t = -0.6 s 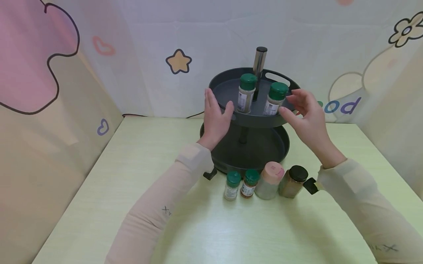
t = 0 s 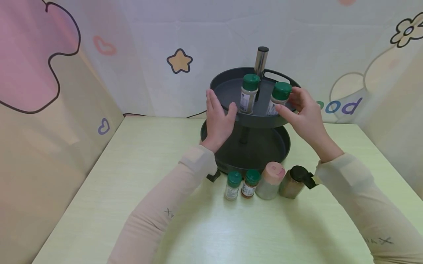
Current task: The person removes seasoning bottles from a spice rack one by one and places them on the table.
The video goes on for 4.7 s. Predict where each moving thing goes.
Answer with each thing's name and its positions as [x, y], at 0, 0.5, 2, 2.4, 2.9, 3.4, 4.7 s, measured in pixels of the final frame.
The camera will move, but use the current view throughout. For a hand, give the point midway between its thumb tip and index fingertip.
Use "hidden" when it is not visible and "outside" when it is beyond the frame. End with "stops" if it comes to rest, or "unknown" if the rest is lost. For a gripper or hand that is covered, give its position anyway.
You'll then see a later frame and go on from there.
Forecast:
green-capped spice bottle with brown seasoning: [278, 98] [280, 98] [283, 97] [286, 96] [292, 91] [296, 87] [312, 96]
right hand: [278, 99] [275, 101] [275, 99] [278, 97] [283, 89] [289, 85] [303, 94]

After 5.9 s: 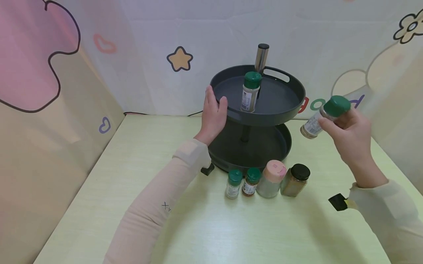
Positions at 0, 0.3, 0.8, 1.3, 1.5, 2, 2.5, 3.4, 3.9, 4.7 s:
green-capped spice bottle with brown seasoning: [325, 117] [326, 123] [327, 133] [329, 141] [329, 144] [327, 155] [324, 163] [318, 175] [317, 178] [315, 179]
right hand: [315, 115] [317, 121] [318, 129] [321, 138] [321, 142] [320, 151] [316, 158] [309, 171] stops

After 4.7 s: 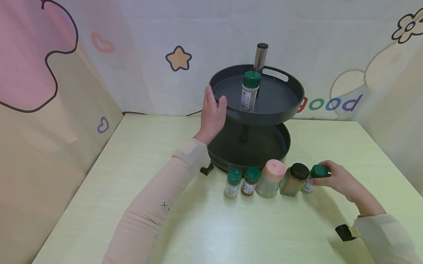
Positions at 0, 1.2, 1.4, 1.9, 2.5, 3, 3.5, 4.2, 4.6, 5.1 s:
right hand: [307, 172] [316, 152] [316, 148] [315, 136] [311, 126] [300, 116] [289, 107] [275, 97] [268, 95] [258, 94]

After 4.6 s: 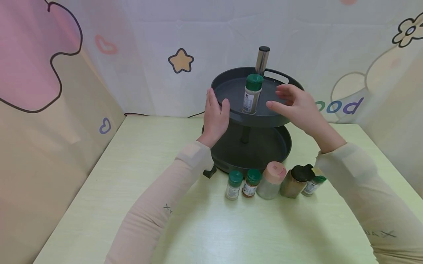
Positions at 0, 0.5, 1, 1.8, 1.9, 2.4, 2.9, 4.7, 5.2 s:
green-capped spice bottle with pale seasoning: [252, 93] [252, 93] [253, 93] [253, 94] [253, 93] [252, 94] [256, 92] [273, 83] [282, 82]
right hand: [269, 97] [260, 96] [251, 95] [249, 98] [249, 98] [249, 98] [252, 94] [268, 82] [276, 80]

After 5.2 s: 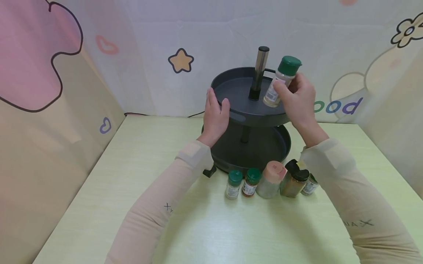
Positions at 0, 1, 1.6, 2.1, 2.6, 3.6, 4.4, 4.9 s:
green-capped spice bottle with pale seasoning: [282, 81] [300, 94] [308, 102] [315, 111] [323, 120] [335, 136] [338, 149] [340, 158]
right hand: [276, 80] [292, 94] [298, 102] [305, 111] [312, 118] [323, 133] [328, 146] [330, 155]

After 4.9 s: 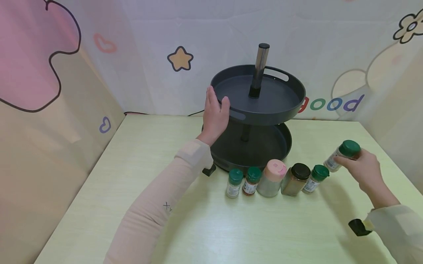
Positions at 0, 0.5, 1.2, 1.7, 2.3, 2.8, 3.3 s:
green-capped spice bottle with pale seasoning: [341, 156] [340, 164] [337, 171] [335, 176] stops
right hand: [332, 153] [327, 162] [325, 170] stops

